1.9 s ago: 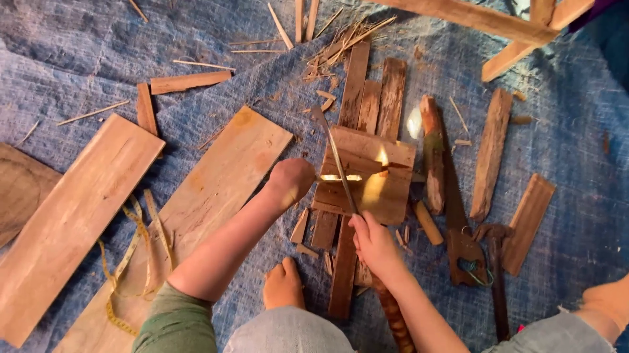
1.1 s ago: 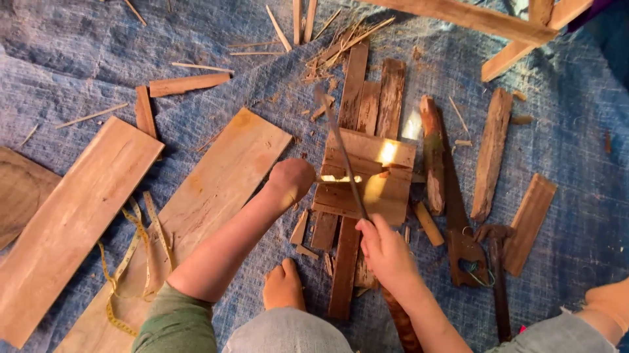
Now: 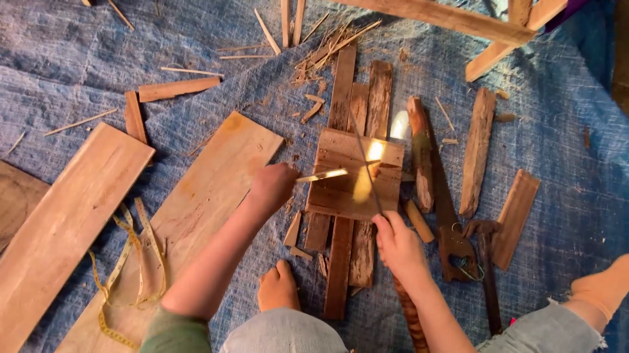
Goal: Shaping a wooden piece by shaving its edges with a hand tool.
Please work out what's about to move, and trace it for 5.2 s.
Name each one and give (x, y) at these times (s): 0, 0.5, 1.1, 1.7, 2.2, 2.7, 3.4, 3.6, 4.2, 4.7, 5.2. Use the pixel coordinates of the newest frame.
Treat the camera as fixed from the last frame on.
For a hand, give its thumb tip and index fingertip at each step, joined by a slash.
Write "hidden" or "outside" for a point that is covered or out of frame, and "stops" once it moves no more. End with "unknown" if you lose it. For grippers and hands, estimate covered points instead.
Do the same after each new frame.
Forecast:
light wooden cutout with curved edges: (319, 176) (371, 200) (507, 242) (498, 267) (455, 268) (459, 277) (467, 312) (476, 297) (468, 297) (472, 310) (465, 284)
hooked billhook with ribbed wooden handle: (382, 217) (384, 259) stops
left hand: (286, 181)/(295, 180) (334, 213)/(358, 186) (477, 269)/(466, 231) (461, 291)/(453, 247) (421, 288)/(419, 260) (435, 247)/(433, 235) (473, 304)/(466, 284) (471, 291)/(464, 272) (469, 294)/(460, 274) (472, 301)/(462, 281) (472, 262)/(433, 228)
right hand: (379, 216)/(375, 224) (385, 244)/(377, 224) (536, 258)/(526, 263) (540, 310)/(540, 289) (511, 311)/(505, 283) (481, 307)/(492, 281) (506, 331)/(511, 304) (514, 326)/(499, 300) (486, 320)/(480, 309) (510, 332)/(486, 339) (491, 331)/(485, 330)

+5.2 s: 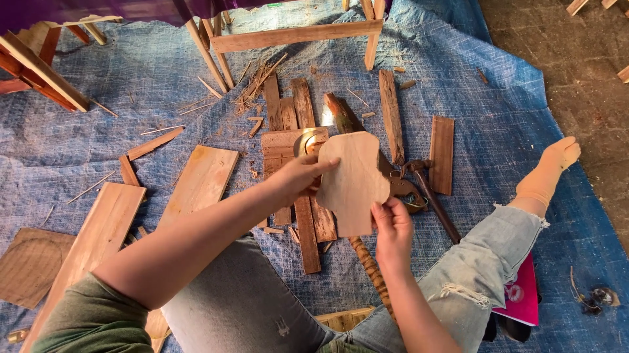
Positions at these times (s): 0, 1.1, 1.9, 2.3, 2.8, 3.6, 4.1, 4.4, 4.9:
light wooden cutout with curved edges: (352, 181) (313, 176) (311, 182) (314, 190) (312, 182) (326, 198) (336, 184) (335, 183) (329, 179)
hooked billhook with ribbed wooden handle: (354, 240) (395, 200) (366, 253) (390, 233) (371, 254) (382, 244) (375, 248) (381, 238) (373, 243)
left hand: (342, 161)/(333, 162) (309, 149)/(310, 156) (317, 158)/(319, 173) (316, 169)/(314, 176) (312, 152)/(317, 159) (331, 160)/(331, 207) (312, 212)/(349, 165) (314, 210)/(349, 169) (309, 207)/(333, 164)
right hand: (376, 202)/(373, 204) (422, 226)/(395, 238) (378, 275)/(362, 275) (382, 256)/(377, 251) (369, 286)/(365, 280) (378, 267)/(369, 258) (373, 275)/(368, 266) (372, 263)/(372, 255) (369, 268)/(366, 257)

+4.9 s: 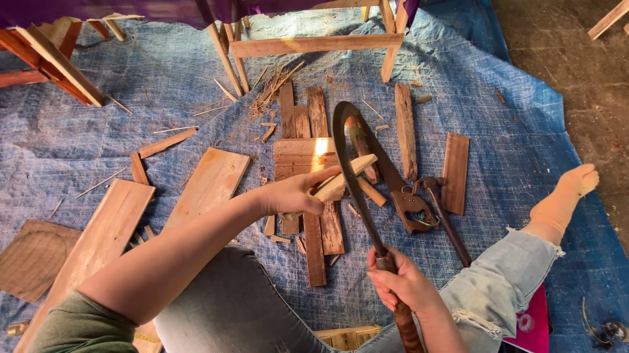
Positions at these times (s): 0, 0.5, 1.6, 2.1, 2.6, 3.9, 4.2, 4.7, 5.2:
light wooden cutout with curved edges: (338, 182) (318, 202) (297, 160) (350, 136) (355, 177) (309, 156) (310, 163) stops
hooked billhook with ribbed wooden handle: (383, 257) (420, 221) (481, 267) (450, 228) (423, 196) (380, 185) (364, 182) (357, 183) (361, 178)
left hand: (316, 211)/(342, 167) (299, 232)/(329, 184) (289, 195)/(304, 144) (368, 153)/(350, 122) (361, 193)/(361, 170) (297, 154)/(300, 143) (303, 168)/(303, 162) stops
right hand: (373, 276)/(370, 264) (411, 229)/(412, 224) (476, 277)/(473, 294) (565, 154)/(562, 169) (416, 186)/(406, 203) (379, 193)/(388, 207) (360, 187)/(366, 202) (356, 188)/(358, 201) (360, 185)/(362, 195)

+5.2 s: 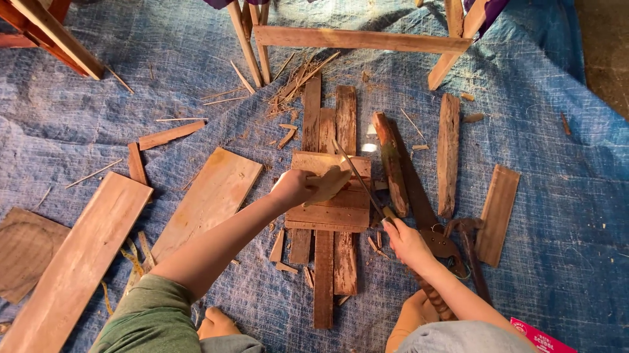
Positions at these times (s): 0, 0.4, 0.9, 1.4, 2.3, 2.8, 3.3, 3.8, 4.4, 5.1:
light wooden cutout with curved edges: (326, 184) (326, 185) (337, 181) (355, 190) (365, 144) (361, 152) (368, 144) (368, 148) stops
hooked billhook with ribbed wooden handle: (388, 219) (395, 221) (408, 251) stops
left hand: (316, 191)/(317, 183) (318, 192)/(318, 183) (316, 187)/(319, 183) (327, 195)/(331, 183) (336, 192)/(328, 154) (325, 154)/(331, 144) (332, 169)/(338, 156) (329, 162)/(335, 157) (327, 160)/(333, 158) (329, 165)/(332, 149)
right hand: (385, 225)/(385, 233) (395, 226)/(393, 235) (406, 261)/(414, 254) (405, 184)/(405, 161) (396, 167)/(392, 156) (384, 179)/(379, 169) (383, 181)/(379, 171) (376, 187)/(373, 178) stops

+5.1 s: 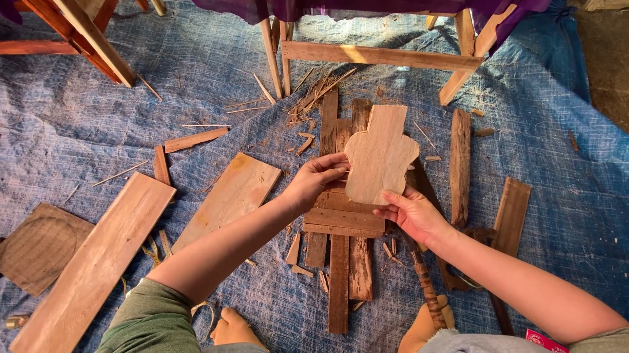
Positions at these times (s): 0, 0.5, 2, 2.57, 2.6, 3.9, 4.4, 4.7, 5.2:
light wooden cutout with curved edges: (380, 157) (384, 156) (358, 138) (344, 136) (344, 136) (326, 144) (347, 183) (347, 200) (340, 186)
hooked billhook with ribbed wooden handle: (416, 256) (416, 256) (416, 256) (415, 259) (415, 259) (428, 260) (453, 239) (433, 242) (422, 252)
left hand: (343, 169)/(347, 154) (340, 169)/(346, 159) (342, 179)/(342, 168) (329, 172)/(335, 167) (329, 172)/(335, 168) (333, 172)/(335, 175) (332, 193)/(338, 187) (331, 191)/(339, 183) (334, 180)/(330, 178)
right hand: (388, 194)/(385, 186) (391, 192)/(387, 185) (386, 231)/(386, 203) (413, 287)/(423, 264) (412, 288)/(422, 265) (419, 274)/(420, 276) (440, 249)/(433, 250) (426, 256)/(427, 262) (423, 252)/(412, 264)

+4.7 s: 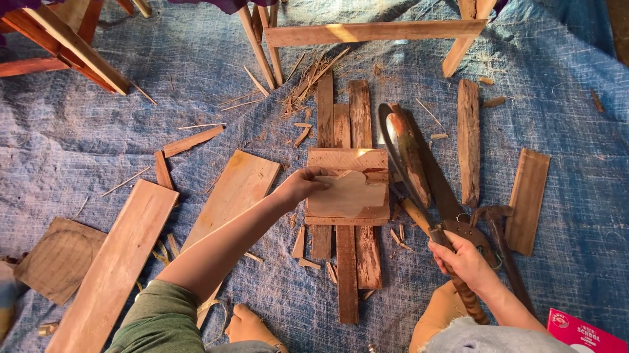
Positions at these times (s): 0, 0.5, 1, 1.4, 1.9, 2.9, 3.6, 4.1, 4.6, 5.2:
light wooden cutout with curved edges: (344, 194) (334, 182) (330, 183) (348, 172) (357, 177) (363, 175) stops
hooked billhook with ribbed wooden handle: (436, 233) (425, 244) (429, 242) (428, 240) (424, 228) (406, 224) (408, 224) (409, 222) (407, 221) (400, 226)
left hand: (327, 186)/(334, 177) (328, 176)/(324, 173) (314, 185)/(319, 167) (330, 178)/(322, 171) (341, 187)/(339, 176) (342, 201)/(340, 196) stops
right hand: (432, 246)/(433, 253) (429, 243)/(418, 255) (432, 239)/(420, 247) (431, 238)/(419, 247) (423, 231)/(416, 235) (400, 225)/(406, 246) (401, 225)/(410, 248) (405, 223)/(409, 241) (404, 222)/(405, 235) (397, 226)/(399, 239)

